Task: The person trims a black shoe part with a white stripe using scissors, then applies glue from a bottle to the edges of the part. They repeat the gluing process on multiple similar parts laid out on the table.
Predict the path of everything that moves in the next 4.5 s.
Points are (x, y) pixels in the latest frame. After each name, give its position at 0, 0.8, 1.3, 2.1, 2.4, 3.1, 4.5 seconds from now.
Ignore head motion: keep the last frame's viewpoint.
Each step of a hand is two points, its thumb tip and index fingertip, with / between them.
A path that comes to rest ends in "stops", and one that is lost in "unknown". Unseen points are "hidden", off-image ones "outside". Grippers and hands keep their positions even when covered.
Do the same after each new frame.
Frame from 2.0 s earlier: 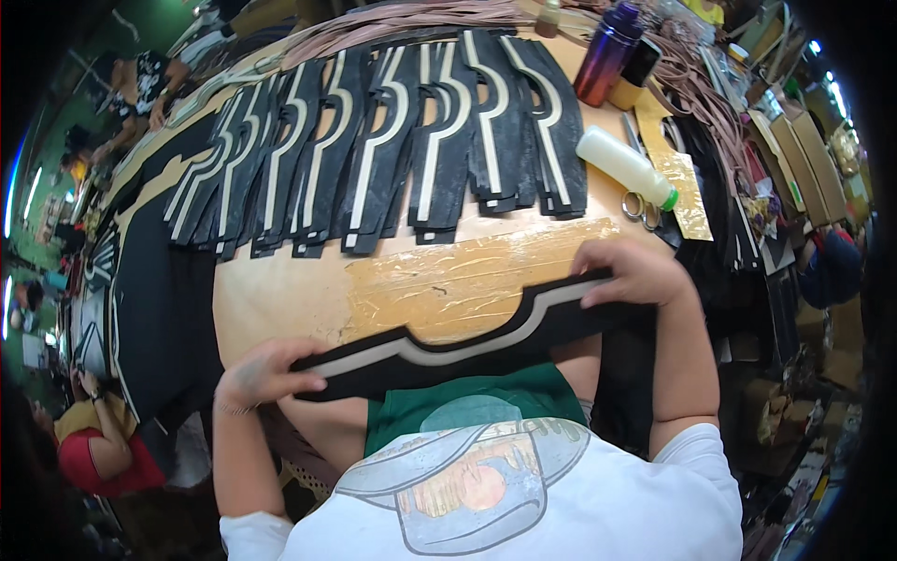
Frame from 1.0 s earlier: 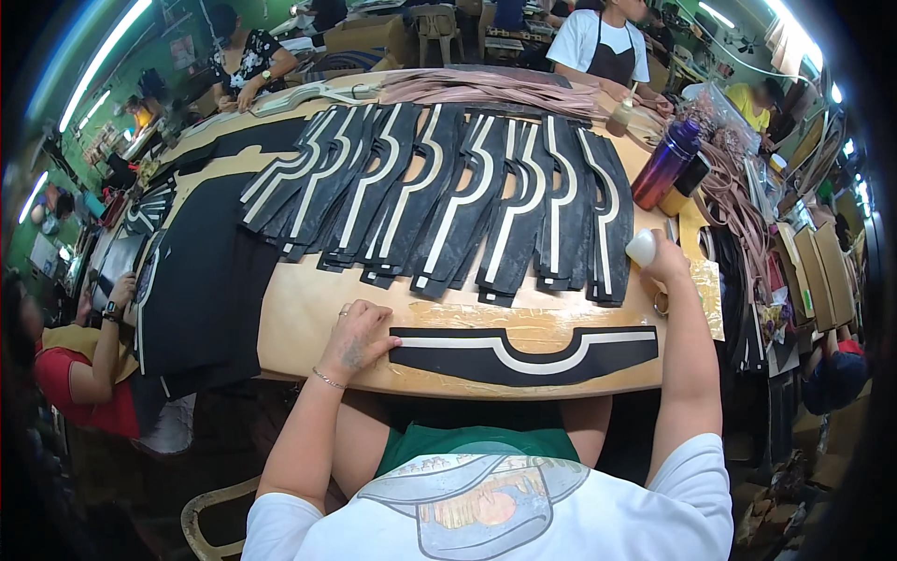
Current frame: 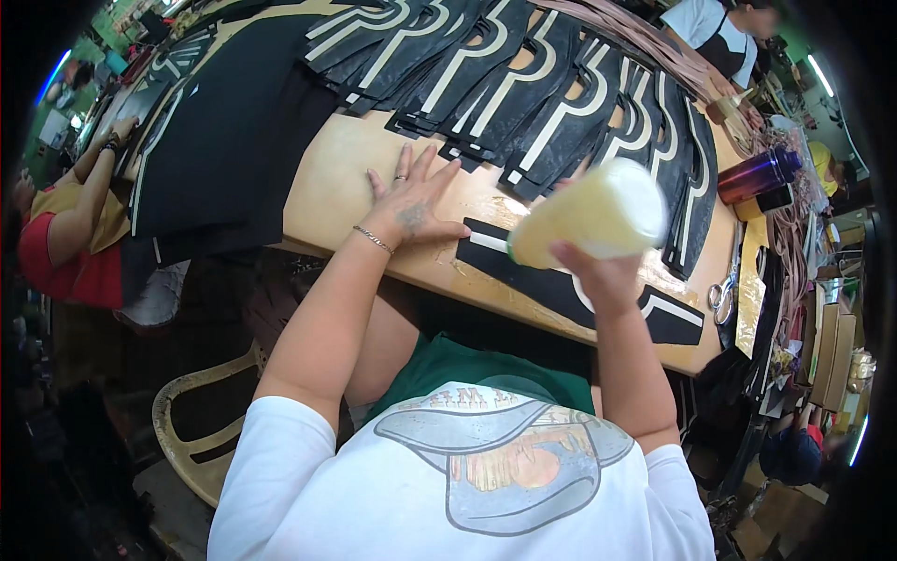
black shoe part with white stripe: (575, 292) (579, 297) (582, 300) (572, 298) (573, 302) (576, 308) (541, 296)
glue bottle with green cap: (591, 215) (609, 251) (619, 246) (653, 291) (653, 299) (697, 318) (726, 297)
right hand: (549, 250)/(587, 181) (578, 272)/(597, 226) (590, 266)/(612, 220) (606, 299)/(641, 255) (609, 312)/(658, 264) (643, 325)/(678, 299) (671, 291)/(721, 266)

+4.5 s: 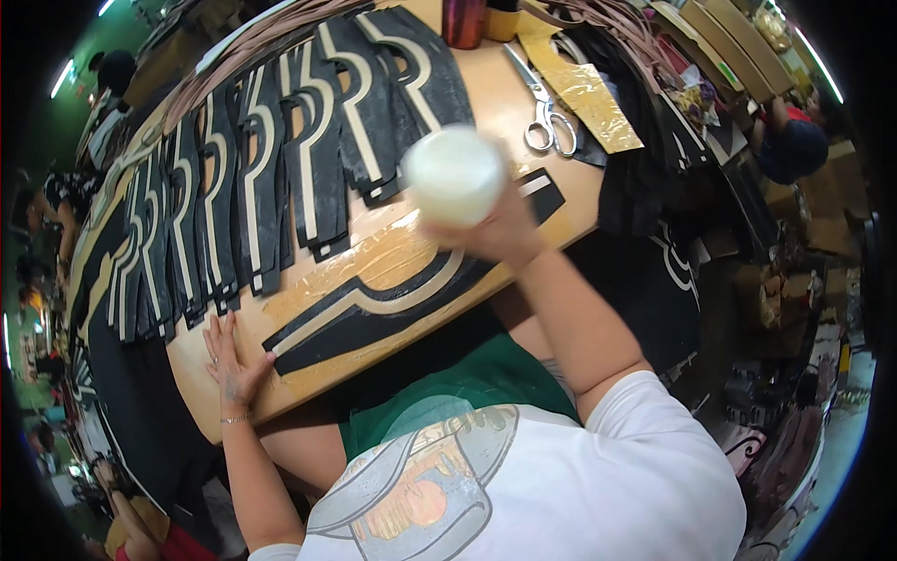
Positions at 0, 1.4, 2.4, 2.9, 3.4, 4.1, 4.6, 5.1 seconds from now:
black shoe part with white stripe: (399, 304) (410, 297) (408, 302) (417, 298) (406, 302) (401, 304) (380, 312) (380, 324)
glue bottle with green cap: (454, 182) (596, 146) (516, 231) (527, 172) (475, 293) (483, 268) (414, 307) (299, 327)
left hand: (273, 357)/(230, 314) (269, 359)/(228, 315) (272, 359)/(229, 315) (274, 356)/(232, 315) (277, 343)/(265, 338) (271, 335)/(268, 324) (272, 338)/(262, 314) (224, 368)/(207, 357)
right hand: (421, 231)/(460, 134) (544, 176)/(577, 121) (473, 280)/(507, 189) (478, 223)/(512, 151) (457, 306)/(479, 216) (462, 316)/(463, 213) (411, 350)/(388, 263) (309, 370)/(283, 308)

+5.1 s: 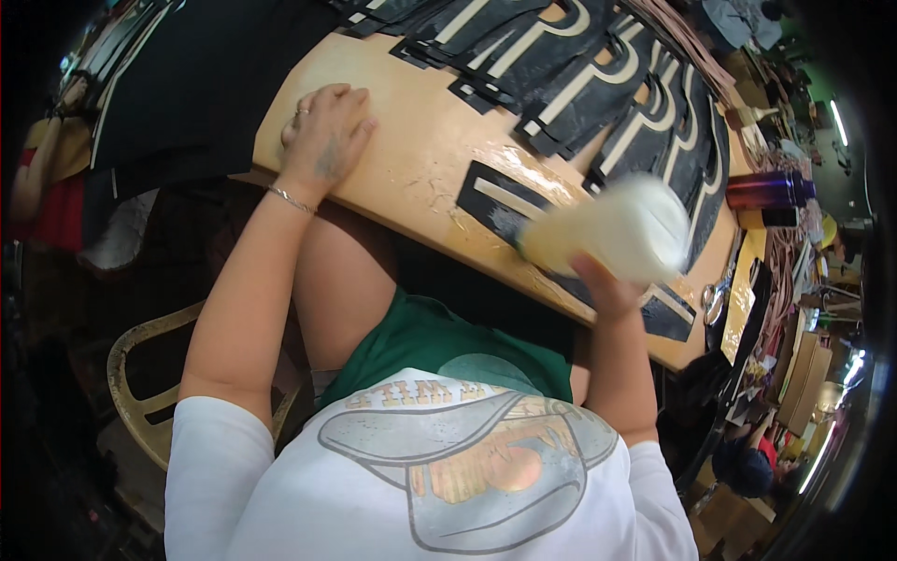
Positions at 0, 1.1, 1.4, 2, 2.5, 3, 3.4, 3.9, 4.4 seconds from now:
black shoe part with white stripe: (563, 278) (563, 278) (563, 278) (563, 278) (593, 281) (581, 281) (565, 273) stops
glue bottle with green cap: (608, 234) (606, 254) (588, 220) (658, 251) (654, 233) (653, 348) (681, 317) (723, 292) (667, 294)
left hand: (375, 120)/(370, 90) (372, 124)/(371, 96) (363, 122)/(365, 98) (459, 142)/(450, 138) (497, 156)/(473, 157) (487, 153)/(458, 156) (474, 126)/(471, 136) (464, 124)/(465, 136) (467, 129)/(472, 140)
right hand: (567, 263)/(597, 199) (582, 284)/(644, 196) (554, 255)/(594, 180) (631, 253)/(668, 218) (616, 248)/(659, 211) (638, 335)/(688, 312) (682, 306)/(720, 289) (698, 279)/(728, 268) (642, 299)/(680, 267)

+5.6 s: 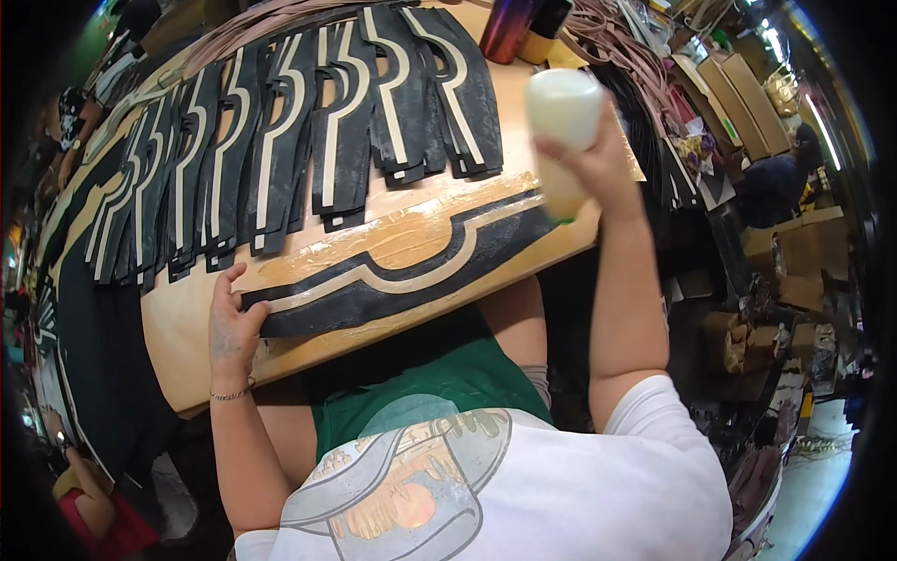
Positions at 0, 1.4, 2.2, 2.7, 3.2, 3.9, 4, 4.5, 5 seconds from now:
black shoe part with white stripe: (418, 280) (409, 284) (442, 254) (463, 275) (426, 226) (403, 182) (396, 192) (396, 184) (400, 146)
glue bottle with green cap: (563, 137) (497, 253) (519, 105) stops
left hand: (263, 307)/(245, 269) (264, 316)/(242, 280) (237, 268)/(216, 184) (251, 349)/(201, 269) (233, 241)/(229, 211) (233, 221)/(222, 207) (231, 226)/(219, 209) (228, 201)/(233, 188) (244, 213)/(240, 192)
right hand: (522, 150)/(555, 88) (450, 304)/(503, 211) (538, 102)/(559, 65) (576, 259)/(480, 222) (608, 211)/(520, 149) (553, 133)/(486, 94) (538, 137)/(474, 96) (536, 142)/(474, 97) (531, 49)/(473, 30)

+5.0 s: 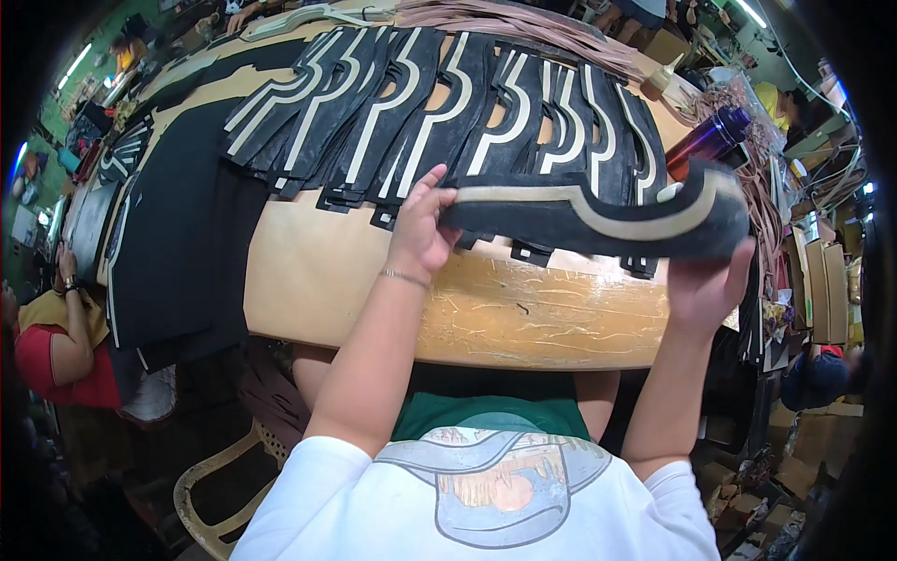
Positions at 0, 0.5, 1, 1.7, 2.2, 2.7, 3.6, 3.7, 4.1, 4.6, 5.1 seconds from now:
black shoe part with white stripe: (617, 229) (529, 119) (512, 132) (507, 141) stops
glue bottle with green cap: (673, 192) (673, 192) (673, 192) (673, 192) (673, 192) (673, 192) (673, 192) (673, 192) (673, 192) (693, 223) (719, 207)
black shoe part with white stripe: hidden hidden hidden hidden hidden (763, 271) (551, 326) (551, 325) (546, 338) (543, 335) (551, 338)
left hand: (449, 195)/(445, 171) (454, 213)/(437, 183) (468, 203)/(449, 170) (410, 254)/(402, 227) (478, 300)/(473, 272) (611, 467)/(642, 411) (422, 294)/(411, 276) (419, 294)/(401, 272) (403, 315)/(382, 278) (394, 296)/(380, 264) (395, 290)/(383, 263)
right hand: (753, 239)/(718, 188) (579, 39)/(558, 39) (540, 56)/(528, 59) (743, 318)/(755, 325) (769, 327)/(773, 317) (823, 286)/(824, 220) (644, 316)/(644, 301) (643, 320)/(647, 302) (641, 322)/(648, 304) (670, 242)/(697, 204) (703, 206)/(716, 186)

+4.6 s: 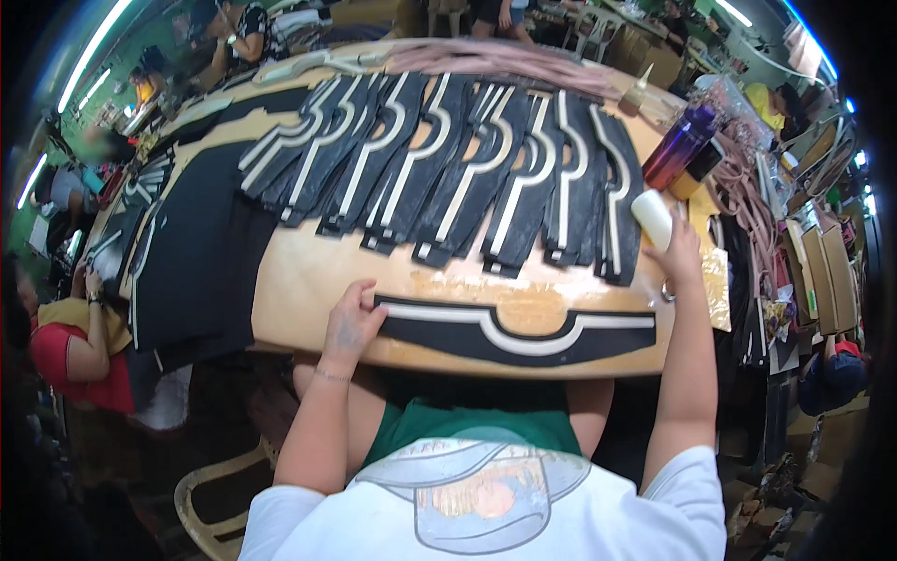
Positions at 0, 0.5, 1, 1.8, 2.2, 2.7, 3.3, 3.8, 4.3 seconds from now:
glue bottle with green cap: (655, 222) (691, 198) (434, 256) (477, 291) (451, 278) (474, 287) (513, 277) (511, 271) (563, 347)
black shoe part with white stripe: (521, 345) (527, 346) (505, 338) (497, 345) (495, 342) (500, 343) (510, 342) (510, 342) hidden
left hand: (382, 310)/(371, 282) (383, 304)/(373, 280) (392, 314)/(371, 253) (392, 315)/(372, 254) (392, 315)/(372, 254) (389, 314)/(369, 252) stops
right hand: (651, 251)/(674, 209) (679, 210)/(692, 189) (425, 306)/(424, 239) (454, 322)/(457, 277) (439, 314)/(444, 272) (452, 322)/(457, 279) (490, 305)/(506, 269) (480, 313)/(496, 270) (539, 359)/(566, 317)

